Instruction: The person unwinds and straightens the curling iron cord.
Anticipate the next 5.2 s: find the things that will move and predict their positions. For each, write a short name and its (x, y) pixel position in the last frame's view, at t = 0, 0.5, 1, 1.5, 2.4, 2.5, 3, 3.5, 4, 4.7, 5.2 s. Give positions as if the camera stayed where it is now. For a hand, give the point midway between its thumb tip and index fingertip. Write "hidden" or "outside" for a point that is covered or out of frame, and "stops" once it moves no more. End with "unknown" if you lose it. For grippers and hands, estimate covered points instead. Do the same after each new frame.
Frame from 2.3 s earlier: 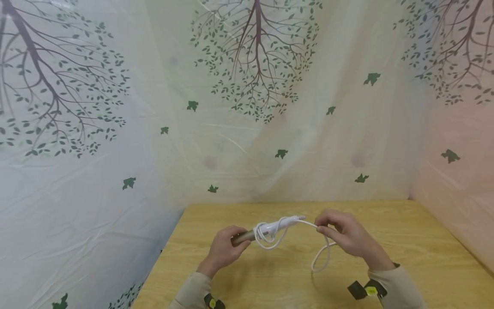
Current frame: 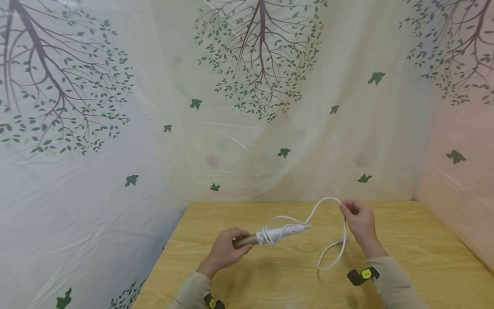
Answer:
white power cord with plug: (340, 204) (341, 212) (340, 221) (338, 231) (333, 247) (333, 247) (333, 248) (331, 252) (324, 254) stops
right hand: (342, 204) (342, 212) (341, 222) (339, 233) (336, 248) (336, 249) (335, 250) (334, 252) (329, 242) (309, 235) (302, 237)

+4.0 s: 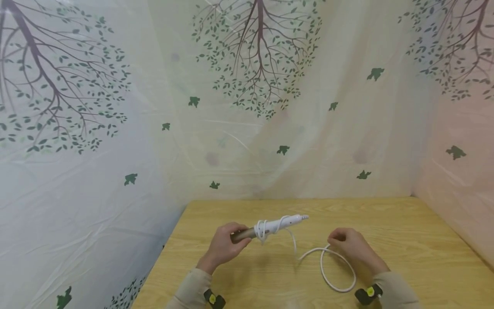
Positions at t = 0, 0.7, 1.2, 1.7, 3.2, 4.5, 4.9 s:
white power cord with plug: (327, 251) (327, 251) (327, 251) (317, 254) (315, 260) (323, 257) (327, 244)
right hand: (329, 240) (309, 233) (302, 235) (294, 234) (301, 254) (315, 247) (320, 223)

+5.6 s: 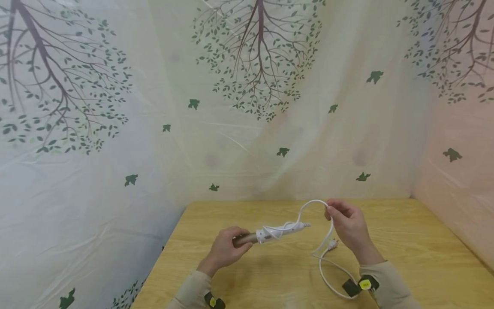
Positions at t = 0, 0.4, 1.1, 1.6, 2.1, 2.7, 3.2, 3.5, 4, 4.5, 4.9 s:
white power cord with plug: (326, 239) (326, 237) (326, 241) (326, 248) (323, 258) (318, 264) (318, 265) (311, 267) stops
right hand: (328, 207) (330, 207) (331, 214) (331, 225) (327, 240) (318, 255) (317, 256) (316, 246) (301, 243) (290, 246) (285, 248)

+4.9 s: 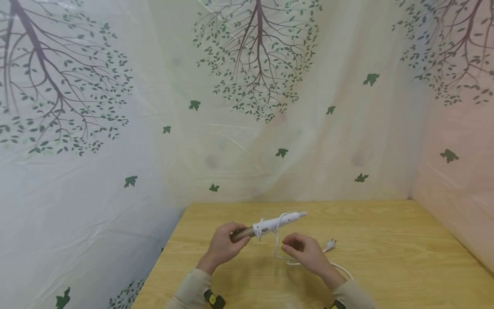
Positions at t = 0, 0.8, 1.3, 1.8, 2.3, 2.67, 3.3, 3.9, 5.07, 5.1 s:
white power cord with plug: (301, 264) (307, 258) (306, 258) (304, 259) (300, 260) (308, 259) (314, 247) (319, 234) (328, 223) (328, 223)
right hand: (284, 245) (280, 244) (281, 245) (285, 251) (292, 263) (299, 262) (303, 242) (306, 226) (331, 196) (332, 196)

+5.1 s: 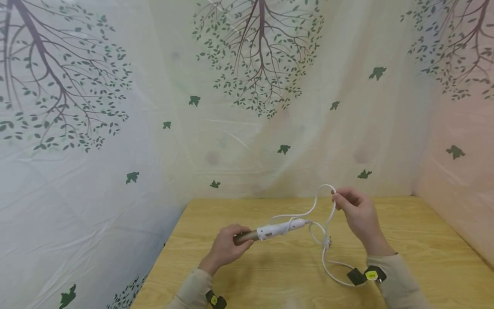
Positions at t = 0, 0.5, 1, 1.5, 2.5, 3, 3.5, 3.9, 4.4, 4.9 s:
white curling iron with bronze barrel: (272, 231) (272, 231) (270, 231) (269, 229) (266, 223) stops
white power cord with plug: (324, 227) (323, 228) (318, 234) (315, 240) (313, 254) (313, 263) (315, 267) (315, 267) (314, 269) (312, 265)
right hand: (333, 196) (337, 198) (335, 209) (331, 222) (322, 240) (318, 247) (316, 255) (315, 262) (312, 266) (308, 239)

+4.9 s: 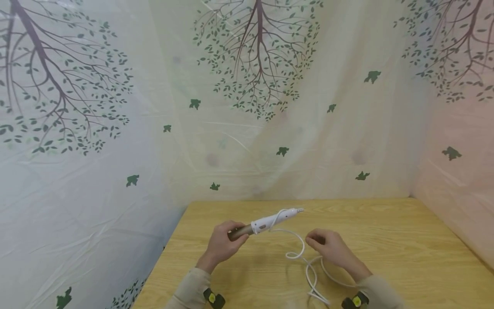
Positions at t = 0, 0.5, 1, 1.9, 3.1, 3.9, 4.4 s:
white power cord with plug: (310, 265) (310, 264) (311, 265) (312, 262) (317, 237) stops
right hand: (306, 240) (297, 236) (298, 244) (305, 247) (320, 214) (324, 220) (322, 227)

